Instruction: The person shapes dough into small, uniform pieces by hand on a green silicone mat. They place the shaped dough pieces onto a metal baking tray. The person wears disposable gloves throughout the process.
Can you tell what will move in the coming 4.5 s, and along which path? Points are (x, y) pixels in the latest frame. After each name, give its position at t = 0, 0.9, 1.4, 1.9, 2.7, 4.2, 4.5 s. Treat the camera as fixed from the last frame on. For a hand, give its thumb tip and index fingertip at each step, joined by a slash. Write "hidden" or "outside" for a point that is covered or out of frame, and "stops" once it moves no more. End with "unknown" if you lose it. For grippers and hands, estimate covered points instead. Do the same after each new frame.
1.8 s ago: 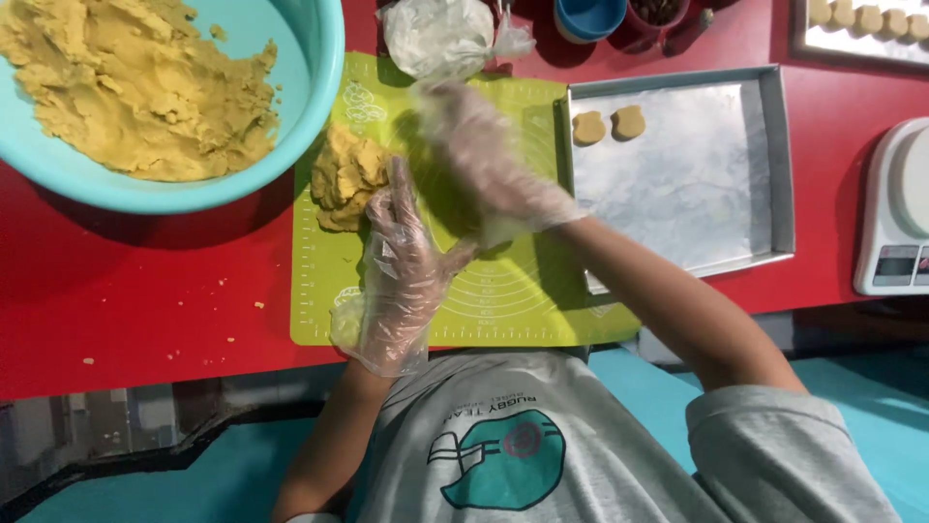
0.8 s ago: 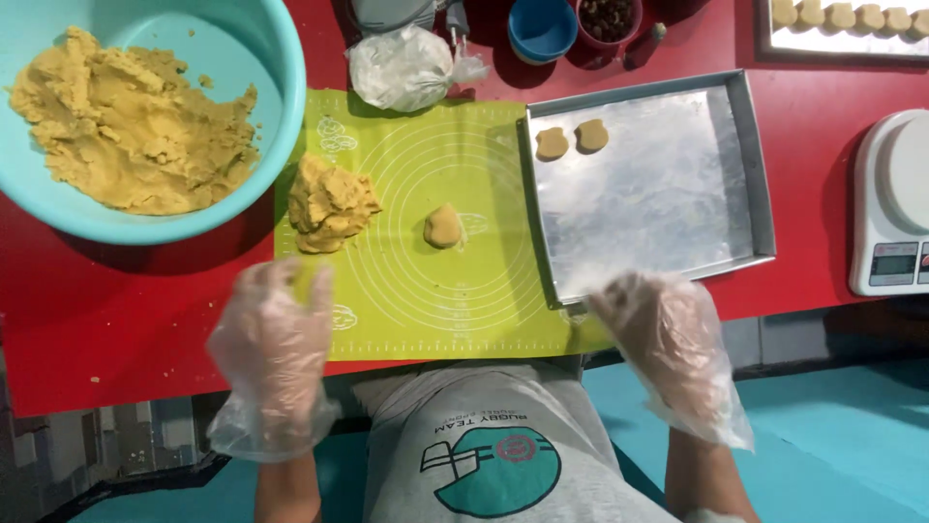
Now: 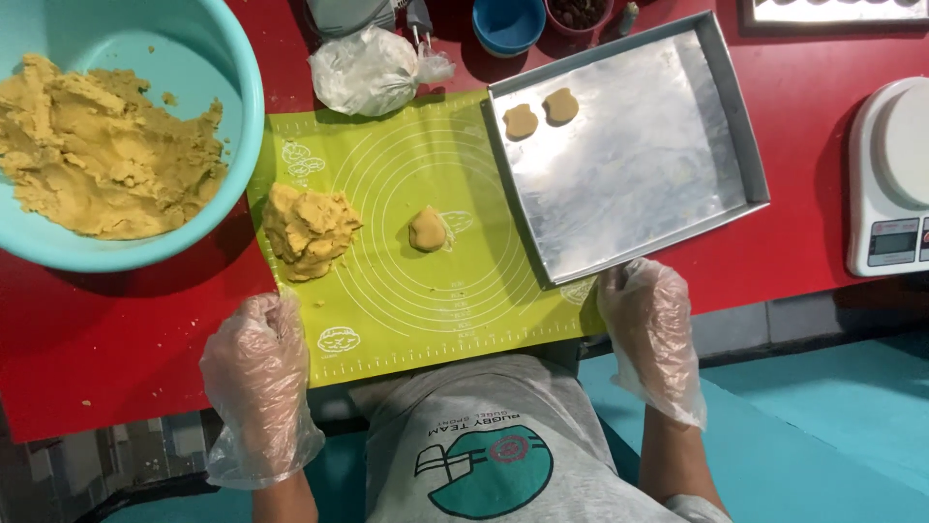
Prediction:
small yellow dough piece: (427, 230) (416, 231) (419, 238) (406, 234) hidden (420, 234) (424, 236)
green silicone mat: (431, 235) (410, 229) stops
left hand: (283, 303)/(279, 311) (432, 258)/(376, 219) (428, 259)/(378, 218) (426, 246)/(365, 216) (418, 247)/(371, 218) (439, 251)/(395, 209) (436, 248)/(395, 219)
right hand: (610, 263)/(617, 290) (425, 283)/(400, 223) (430, 282)/(393, 222) (442, 276)/(402, 230) (430, 256)/(391, 230) (446, 221)/(452, 232) (446, 224)/(459, 231)

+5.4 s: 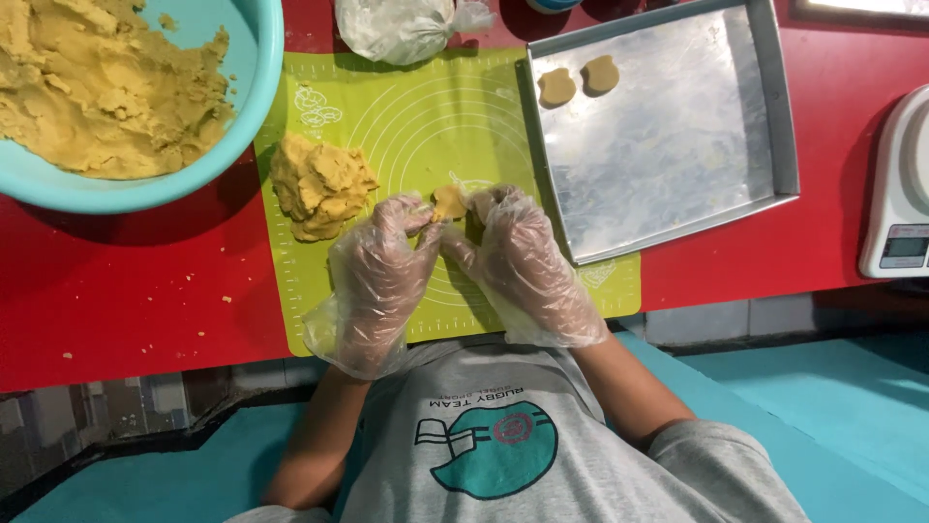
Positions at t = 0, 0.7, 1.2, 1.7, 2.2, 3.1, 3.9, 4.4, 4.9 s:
left hand: (453, 222)/(420, 207) (462, 217)/(422, 199) (424, 230)/(403, 249) (412, 218)/(402, 246) (430, 244)/(405, 241) (287, 198)/(293, 190) (463, 217)/(387, 154) stops
right hand: (446, 242)/(466, 223) (448, 222)/(467, 216) (466, 222)/(469, 237) (456, 230)/(468, 236) (443, 241)/(454, 251) (367, 137)/(368, 134) (474, 163)/(479, 117) (471, 185)/(476, 122) (431, 206)/(459, 137)

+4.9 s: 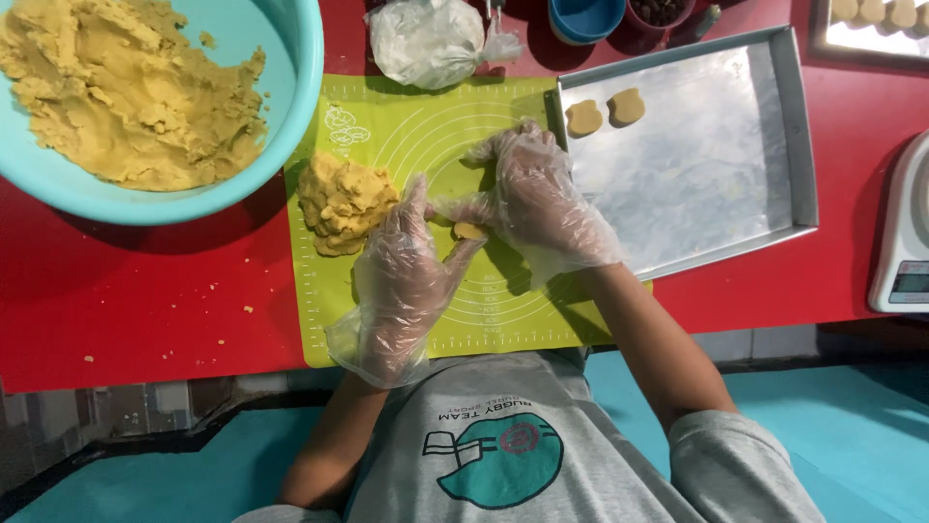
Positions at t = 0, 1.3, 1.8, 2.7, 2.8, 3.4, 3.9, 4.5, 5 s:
left hand: (485, 237)/(418, 178) (485, 241)/(420, 176) (483, 242)/(421, 176) (472, 248)/(423, 187) (473, 249)/(423, 185) (470, 247)/(432, 187) (474, 247)/(421, 184) (462, 238)/(422, 190) (459, 258)/(422, 196)
right hand: (451, 225)/(480, 159) (473, 215)/(483, 166) (497, 193)/(496, 158) (490, 209)/(472, 161) (483, 225)/(475, 178) (500, 211)/(481, 189) (451, 216)/(496, 162) (495, 234)/(513, 219) (453, 256)/(482, 218)

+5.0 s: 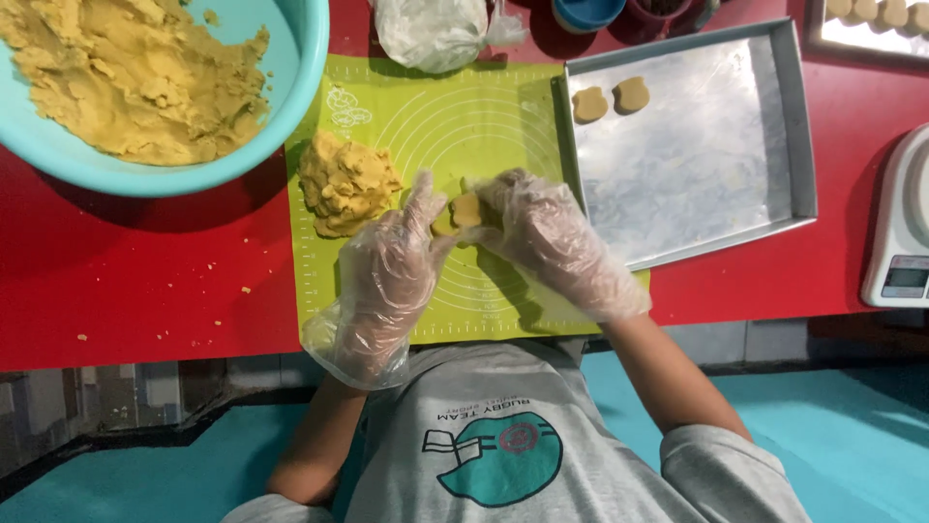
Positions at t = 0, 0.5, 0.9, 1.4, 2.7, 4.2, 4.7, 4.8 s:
left hand: (461, 237)/(425, 173) (462, 227)/(424, 170) (458, 229)/(429, 176) (434, 250)/(403, 187) (455, 225)/(428, 185) (467, 229)/(414, 172) stops
right hand: (454, 238)/(484, 202) (481, 242)/(487, 238) (485, 241)/(487, 249) (480, 260)/(495, 261) (456, 229)/(474, 196) (492, 229)/(435, 211) (499, 210)/(433, 200) (503, 211)/(434, 201)

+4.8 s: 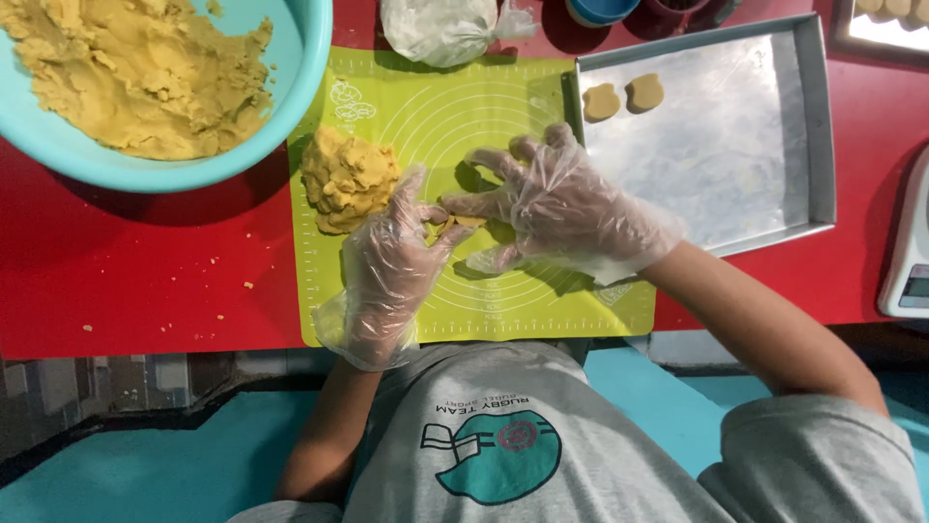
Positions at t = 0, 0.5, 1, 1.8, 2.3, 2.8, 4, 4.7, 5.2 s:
left hand: (474, 225)/(422, 175) (473, 228)/(420, 176) (475, 226)/(422, 175) (461, 235)/(431, 183) (470, 227)/(431, 164) (468, 234)/(442, 174) (449, 230)/(426, 172) (441, 230)/(428, 171) (455, 231)/(420, 168)
right hand: (511, 210)/(441, 198) (510, 247)/(472, 215) (517, 241)/(481, 217) (502, 239)/(526, 201) (472, 238)/(498, 219) (483, 247)/(490, 231) (488, 229)/(502, 236) (478, 254)/(483, 233) (484, 238)/(485, 212)

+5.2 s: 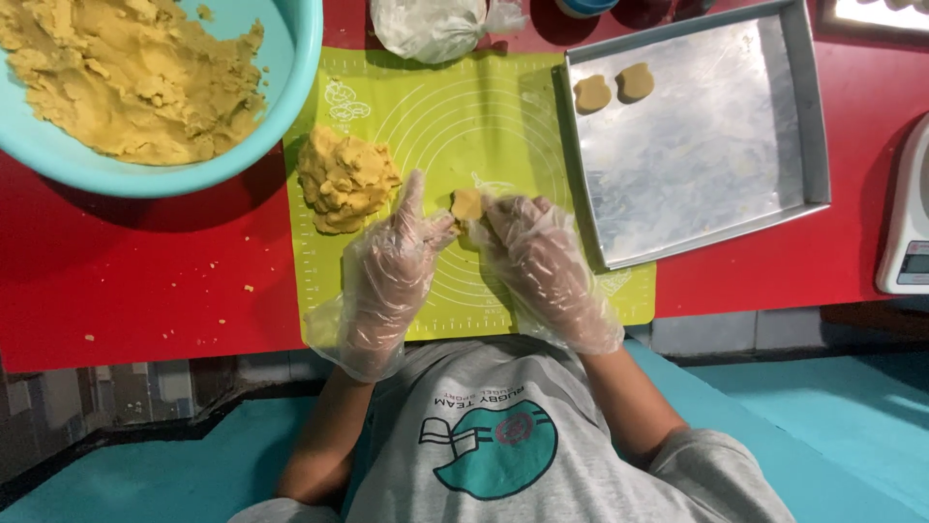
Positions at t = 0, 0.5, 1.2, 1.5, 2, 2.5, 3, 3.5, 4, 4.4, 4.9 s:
left hand: (451, 227)/(413, 166) (457, 227)/(411, 162) (465, 230)/(421, 166) (464, 227)/(425, 166) (449, 228)/(412, 172) (353, 213)/(308, 162) (349, 207)/(313, 164) (371, 217)/(340, 179) (454, 214)/(440, 178) (474, 218)/(460, 165) (485, 213)/(451, 157)
right hand: (481, 234)/(481, 208) (492, 246)/(473, 225) (471, 230)/(474, 228) (470, 242)/(466, 236) (462, 250)/(456, 240) (396, 214)/(418, 214) (343, 133)/(354, 147) (429, 219)/(478, 195) (450, 218)/(472, 179) (497, 196)/(494, 194) (495, 231)/(501, 204)

